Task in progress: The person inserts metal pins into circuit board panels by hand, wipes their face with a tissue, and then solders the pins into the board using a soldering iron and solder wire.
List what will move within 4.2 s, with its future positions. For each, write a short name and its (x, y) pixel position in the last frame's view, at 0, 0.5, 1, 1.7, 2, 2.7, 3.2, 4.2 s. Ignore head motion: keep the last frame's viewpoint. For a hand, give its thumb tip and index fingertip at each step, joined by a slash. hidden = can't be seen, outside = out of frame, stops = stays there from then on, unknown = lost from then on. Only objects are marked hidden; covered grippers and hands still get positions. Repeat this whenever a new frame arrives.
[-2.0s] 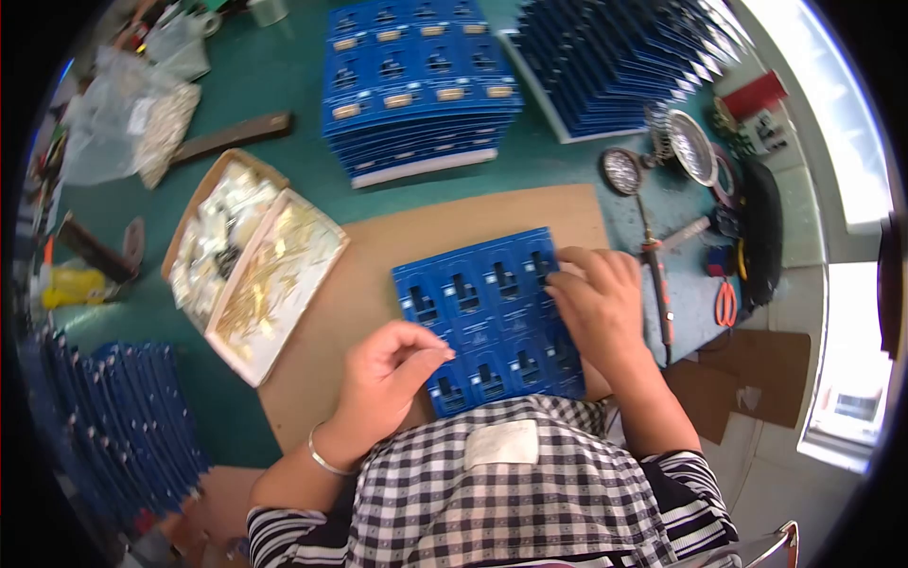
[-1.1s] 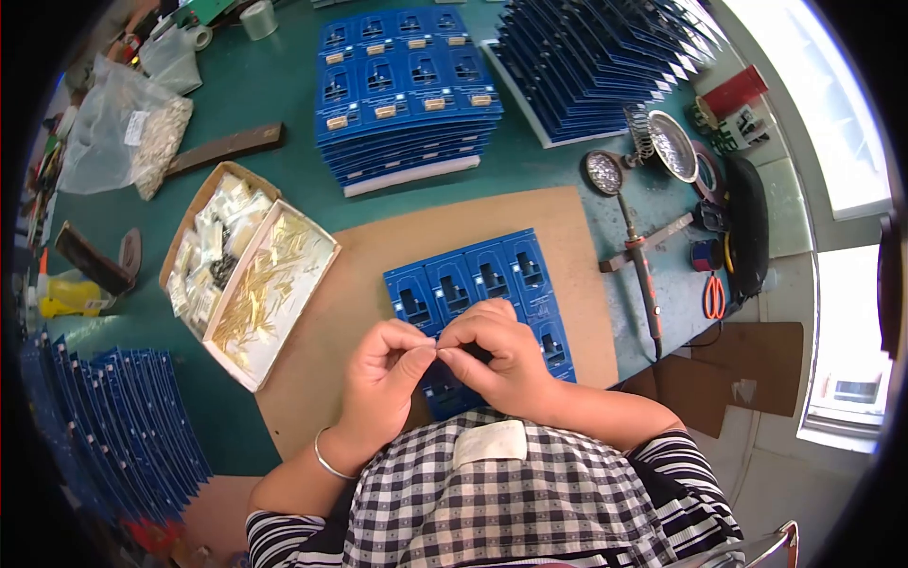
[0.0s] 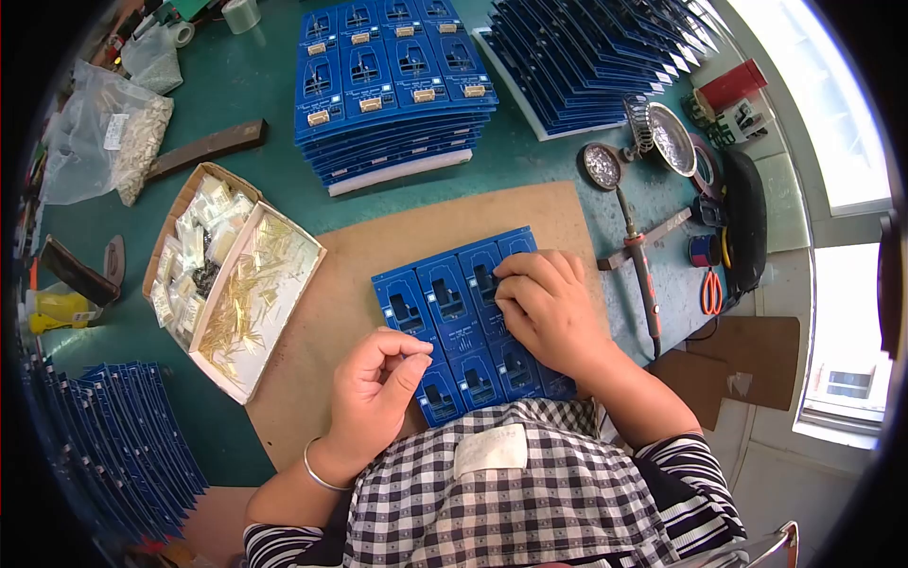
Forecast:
small bunch of thin brass pins: hidden hidden hidden hidden hidden (243, 305) (381, 412) (410, 382)
left hand: (422, 359)/(424, 350) (422, 360)/(424, 352) (425, 361)/(427, 353) (208, 357)/(202, 338) (213, 324)/(209, 308) (236, 312)/(232, 305) (376, 416)/(380, 410) (403, 384)/(403, 378)
right hand: (508, 304)/(507, 295) (509, 304)/(506, 295) (514, 318)/(502, 297) outside outside (481, 454)/(424, 449) (440, 399)/(418, 381) (478, 334)/(480, 327)

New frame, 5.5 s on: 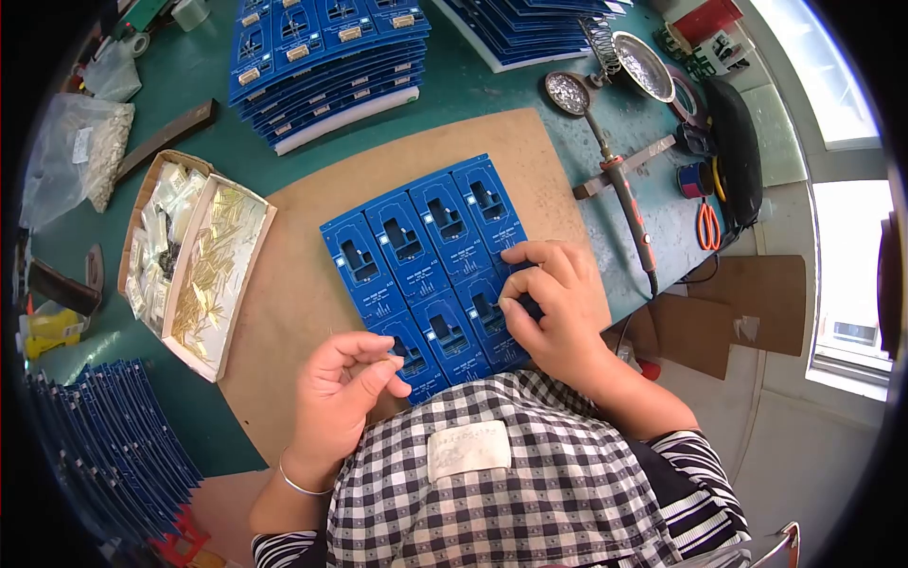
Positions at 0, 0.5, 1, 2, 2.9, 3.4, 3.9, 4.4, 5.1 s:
small bunch of thin brass pins: (393, 355) (392, 351) (395, 352) (396, 354) (408, 364) stops
left hand: (384, 366)/(385, 345) (383, 362)/(384, 343) (386, 364)/(386, 345) (384, 365)/(385, 341) (404, 370)/(392, 326) (404, 371)/(404, 348) (395, 369)/(401, 357) (395, 371)/(398, 352) (401, 374)/(392, 339)
right hand: (511, 305)/(513, 297) (509, 306)/(510, 299) (509, 311)/(504, 300) (503, 350)/(499, 313) (430, 366)/(422, 355) (472, 326)/(469, 321) (470, 329)/(445, 313) (468, 326)/(439, 301) (465, 345)/(454, 335)

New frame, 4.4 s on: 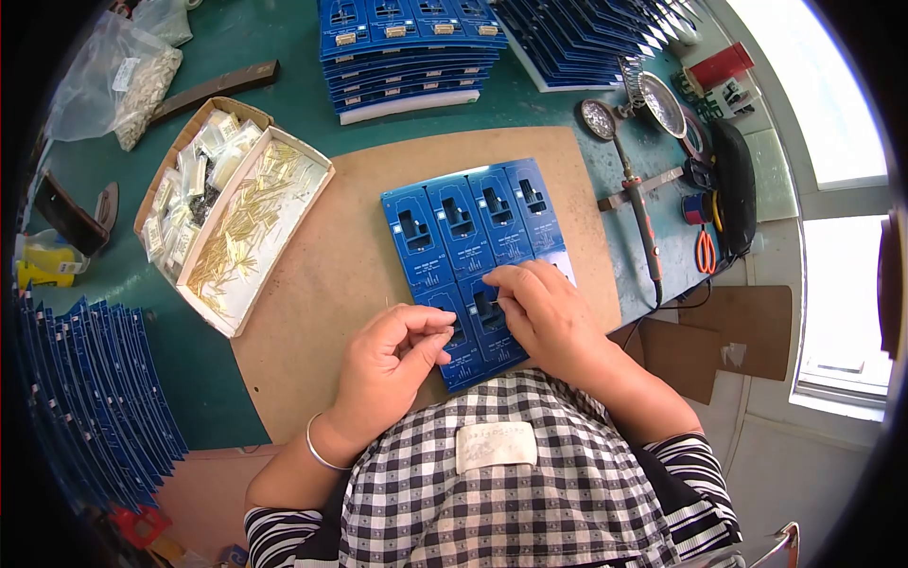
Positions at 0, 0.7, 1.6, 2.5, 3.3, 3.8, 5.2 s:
small bunch of thin brass pins: (451, 328) (454, 332) (421, 329) (426, 334) (427, 341) (430, 342) (424, 351)
left hand: (441, 338)/(447, 320) (445, 343)/(441, 307) (409, 340)/(412, 327) (413, 345)/(413, 335) (418, 351)/(416, 339) (419, 351)/(417, 339) (413, 356)/(412, 351)
right hand: (510, 303)/(492, 274) (503, 324)/(498, 310) (472, 320)/(476, 314) (467, 318)/(474, 318) (462, 348)/(459, 314) (456, 371)/(465, 313) (464, 338)/(466, 334)

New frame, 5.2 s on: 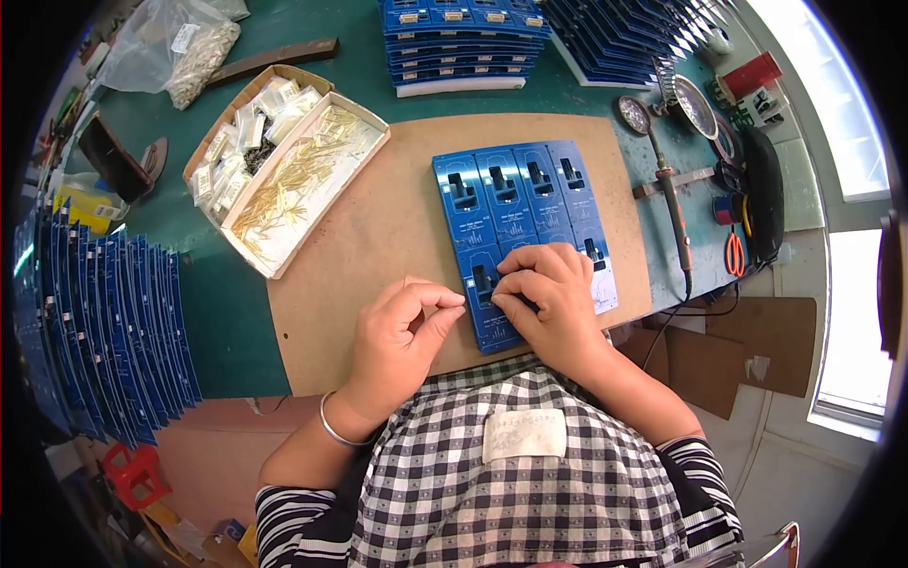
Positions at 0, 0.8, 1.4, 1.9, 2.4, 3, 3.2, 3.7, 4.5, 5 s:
small bunch of thin brass pins: (464, 304) (479, 320) hidden hidden hidden hidden hidden hidden hidden hidden
left hand: (452, 309)/(452, 302) (471, 316)/(469, 312) (432, 298)/(438, 287) (465, 328)/(467, 310) (475, 324)/(499, 295) (424, 305)/(426, 271) (365, 313)/(359, 277) (378, 343)/(363, 323) (469, 310)/(449, 302) (448, 316)/(437, 300)
right hand: (503, 299)/(505, 295) (495, 329)/(496, 311) (508, 304)/(505, 297) (510, 320)/(500, 298) (585, 410)/(595, 368) (628, 315)/(619, 323) (634, 280)/(634, 285) (619, 273)/(621, 276) (615, 243)/(620, 243) (629, 264)/(634, 264)

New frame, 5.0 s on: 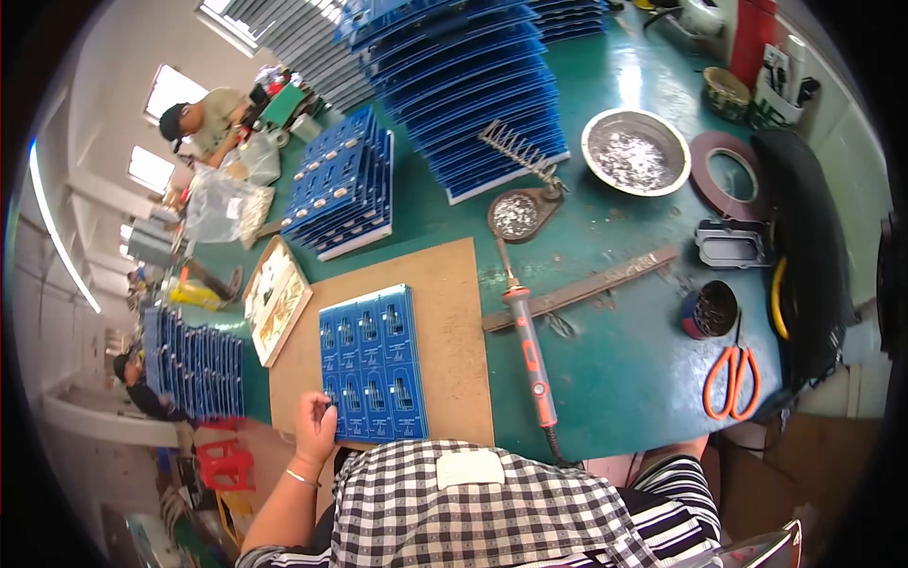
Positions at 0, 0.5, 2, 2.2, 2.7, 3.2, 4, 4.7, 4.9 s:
white paper tissue: hidden (634, 500) outside outside (277, 552) (273, 554) (281, 561) (360, 459) (362, 474)
left hand: (331, 408)/(324, 397) (341, 413)/(351, 395) (260, 553)/(288, 558) (235, 540)/(282, 557) (270, 529)/(277, 534) (260, 528)/(273, 532) (289, 531)/(296, 530) (333, 481)/(334, 460) (331, 500)/(328, 418)
right hand: (676, 367)/(688, 365) (639, 522)/(639, 512) outside outside (256, 560)/(266, 551) (265, 555)/(273, 549) (258, 554)/(271, 550) (360, 471)/(356, 447) (364, 482)/(357, 461)

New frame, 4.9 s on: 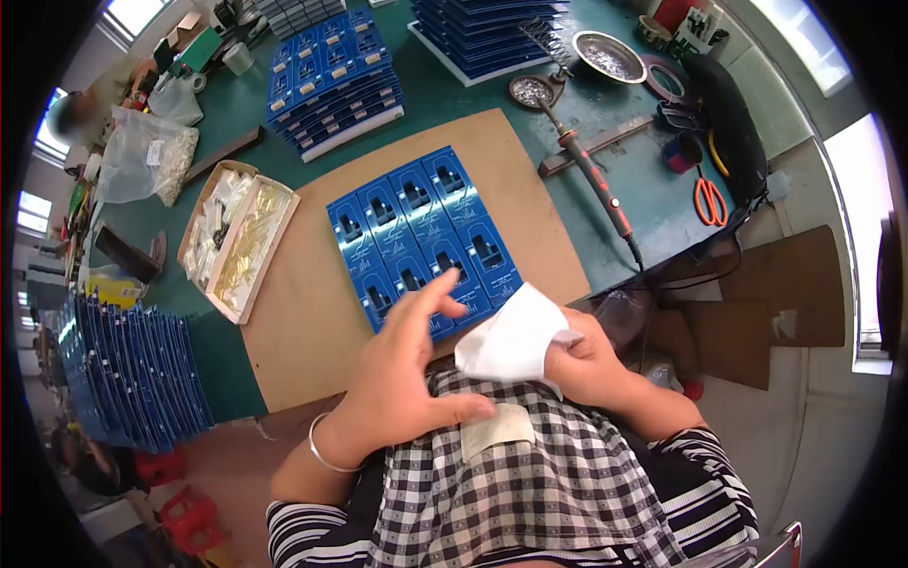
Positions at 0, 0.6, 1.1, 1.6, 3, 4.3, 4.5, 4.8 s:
white paper tissue: (514, 341) (528, 439) (518, 531) (532, 541) (547, 526) (746, 447) (719, 352) (697, 321)
left hand: (492, 404)/(452, 279) (463, 479)/(474, 454) (470, 538)/(474, 540) (486, 538)/(474, 548) (513, 527)/(485, 534) (691, 399)/(715, 393) (684, 353)/(702, 350) (654, 321)/(672, 317)
right hand: (522, 349)/(498, 330) (581, 449)/(538, 425) (594, 543)/(561, 563) (593, 554)/(534, 557) (569, 520)/(557, 516) (758, 445)/(749, 447) (716, 360)/(726, 352) (703, 326)/(701, 314)

